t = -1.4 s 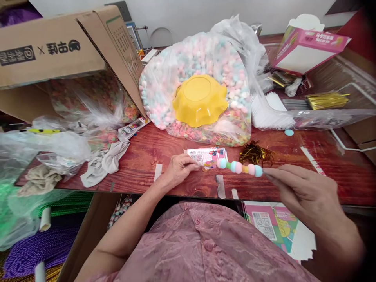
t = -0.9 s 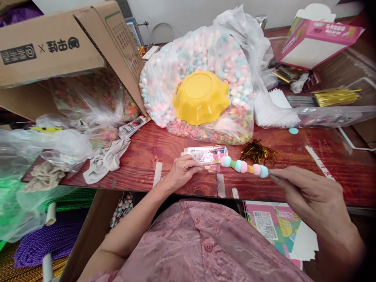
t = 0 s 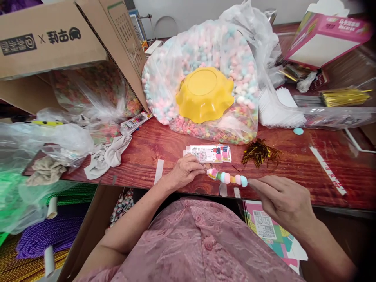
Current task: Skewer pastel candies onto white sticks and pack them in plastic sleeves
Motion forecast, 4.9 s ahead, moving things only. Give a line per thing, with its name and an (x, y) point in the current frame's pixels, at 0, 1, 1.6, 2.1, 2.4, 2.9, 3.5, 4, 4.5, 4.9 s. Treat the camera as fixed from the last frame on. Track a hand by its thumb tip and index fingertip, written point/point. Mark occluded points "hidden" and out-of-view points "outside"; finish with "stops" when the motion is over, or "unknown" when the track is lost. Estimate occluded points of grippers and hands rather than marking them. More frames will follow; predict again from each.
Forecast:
pastel candy skewer: (228, 179) (212, 177) (215, 177) (215, 173) (216, 173) (209, 175) (210, 177) (207, 179) (208, 185) (208, 181)
printed clear plastic sleeve: (209, 172) (176, 167) (178, 173) (177, 175) (175, 171) (169, 173) (195, 177) (196, 179) (197, 186) (196, 181)
left hand: (205, 171)/(205, 172) (202, 172)/(202, 170) (214, 184)/(208, 180) (215, 186)/(215, 174) (208, 178)/(212, 158) (207, 184)/(207, 149) (197, 185)/(193, 185) (201, 188)/(194, 184) (205, 201)/(197, 192) (210, 204)/(199, 190)
right hand: (261, 187)/(250, 183) (241, 191)/(232, 188) (244, 179)/(236, 180) (243, 171)/(238, 176) (250, 175)/(243, 180) (237, 178)/(230, 181) (240, 180)/(232, 179) (238, 178)/(231, 183) (235, 183)/(227, 183) (236, 186)/(228, 184)

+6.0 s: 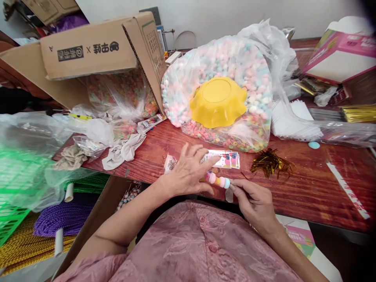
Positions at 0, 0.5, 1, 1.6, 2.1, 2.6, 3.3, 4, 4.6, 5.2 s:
pastel candy skewer: (214, 179) (200, 167) (189, 161) (186, 162) (184, 153) (183, 158) (179, 159) (177, 156) (177, 155) (179, 146)
printed clear plastic sleeve: (173, 164) (177, 153) (166, 142) (165, 147) (171, 141) (171, 148) (169, 147) (166, 147) (168, 147) (178, 143)
left hand: (214, 191)/(217, 163) (188, 150)/(192, 145) (179, 139)/(182, 153) (172, 144)/(180, 154) (181, 147)/(186, 148) (180, 142)/(181, 154) (177, 141)/(177, 154) (174, 138)/(177, 151) (178, 144)/(182, 155) (195, 154)/(198, 165)
right hand: (234, 187)/(229, 187) (225, 182)/(220, 179) (207, 172)/(208, 179) (201, 171)/(199, 176) (197, 166)/(198, 174) (195, 168)/(194, 173) (190, 168)/(189, 175) (192, 171)/(183, 169) (189, 169)/(190, 174) (193, 169)/(192, 178)

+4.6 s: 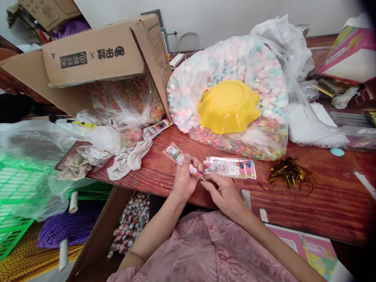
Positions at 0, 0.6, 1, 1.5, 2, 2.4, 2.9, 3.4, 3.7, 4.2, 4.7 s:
pastel candy skewer: (189, 166) (192, 157) (211, 165) (229, 196) (220, 197) (232, 193) (237, 177) (235, 174) (230, 176) (231, 175) (233, 177)
printed clear plastic sleeve: (180, 158) (190, 154) (212, 163) (229, 196) (232, 194) (234, 192) (239, 175) (236, 172) (232, 172) (233, 173) (235, 175)
left hand: (192, 155)/(195, 166) (210, 166)/(214, 178) (222, 189)/(217, 202) (215, 200)/(216, 200) (219, 199)/(211, 206) (218, 199)/(217, 209) (231, 193)/(228, 200) (228, 191)/(226, 202) (222, 193)/(219, 204) (220, 189)/(215, 202) (225, 192)/(219, 205)
right hand: (204, 182)/(204, 187) (209, 183)/(207, 192) (229, 183)/(217, 177) (229, 206)/(209, 183) (227, 200)/(216, 194) (248, 193)/(239, 188) (274, 190)/(269, 195) (232, 195)/(220, 192) (229, 191)/(225, 171) (229, 195)/(227, 179) (229, 196)/(227, 199)

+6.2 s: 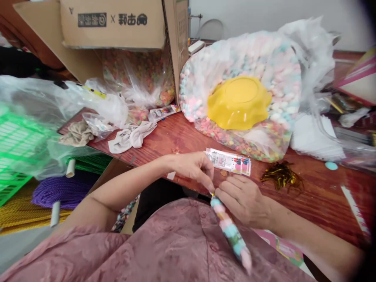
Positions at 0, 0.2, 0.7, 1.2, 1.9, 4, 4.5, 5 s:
pastel candy skewer: (229, 228) (223, 217) (212, 194) (218, 166) (215, 161) hidden hidden hidden
printed clear plastic sleeve: (231, 233) (224, 221) (211, 197) (215, 167) (217, 160) hidden hidden hidden
gold twist tie: (212, 194) (214, 188) (219, 173) (232, 161) hidden hidden hidden hidden
yellow scalloped bowl: (239, 103) (239, 103) (239, 103) (239, 103) (239, 103) hidden (249, 98) (202, 114)
left hand: (217, 194)/(211, 191) (236, 190)/(233, 192) (221, 167)/(233, 163) (216, 175)/(220, 167) (208, 177)/(217, 161) unknown
right hand: (218, 199)/(218, 201) (227, 177)/(224, 180) (227, 177)/(227, 187) (233, 167)/(231, 172) (207, 171)/(205, 173) unknown

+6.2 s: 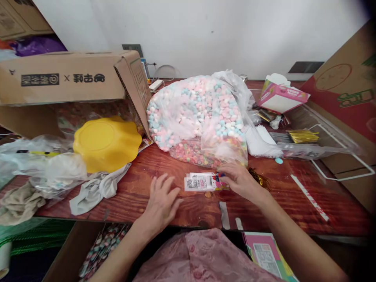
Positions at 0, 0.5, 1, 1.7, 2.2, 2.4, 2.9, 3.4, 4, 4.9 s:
large plastic bag of candies: (199, 120) (206, 120) (204, 121) (206, 123) (208, 129) (207, 129) (205, 137) (203, 137) (197, 143) (197, 136)
left hand: (178, 198)/(179, 191) (201, 150)/(203, 148) (180, 129)/(177, 103) (171, 136)/(171, 141) (155, 158)/(159, 158) (154, 163)/(163, 153) (165, 194)/(164, 198) (154, 199)/(156, 201) (190, 194)/(188, 178) (174, 196)/(166, 183)
right hand: (223, 175)/(216, 173) (221, 153)/(217, 143) (221, 138)/(227, 120) (234, 145)/(234, 143) (241, 154)/(235, 146) (241, 152)/(238, 137) (179, 170)/(176, 170) (193, 169)/(185, 162) (203, 198)/(199, 199) (196, 166)/(187, 159)

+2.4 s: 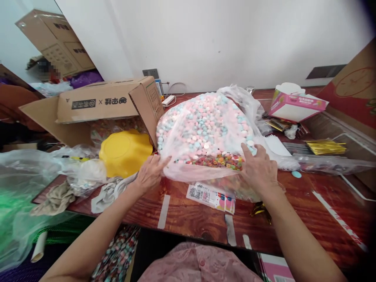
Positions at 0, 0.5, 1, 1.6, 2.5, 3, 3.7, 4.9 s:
large plastic bag of candies: (207, 139) (205, 146) (202, 146) (194, 152) (197, 146) (194, 148) (196, 148) (206, 144)
left hand: (161, 170)/(169, 161) (169, 200)/(168, 203) (159, 203)/(161, 206) (191, 201)/(191, 186) (178, 203)/(172, 190) (177, 206)/(172, 198) (174, 211)/(172, 202) (197, 156)/(199, 152)
right hand: (245, 161)/(242, 147) (184, 178)/(181, 177) (196, 177)/(189, 170) (206, 207)/(202, 208) (200, 174)/(192, 167) (196, 173)/(189, 166) (197, 192)/(186, 182) (216, 164)/(209, 164)

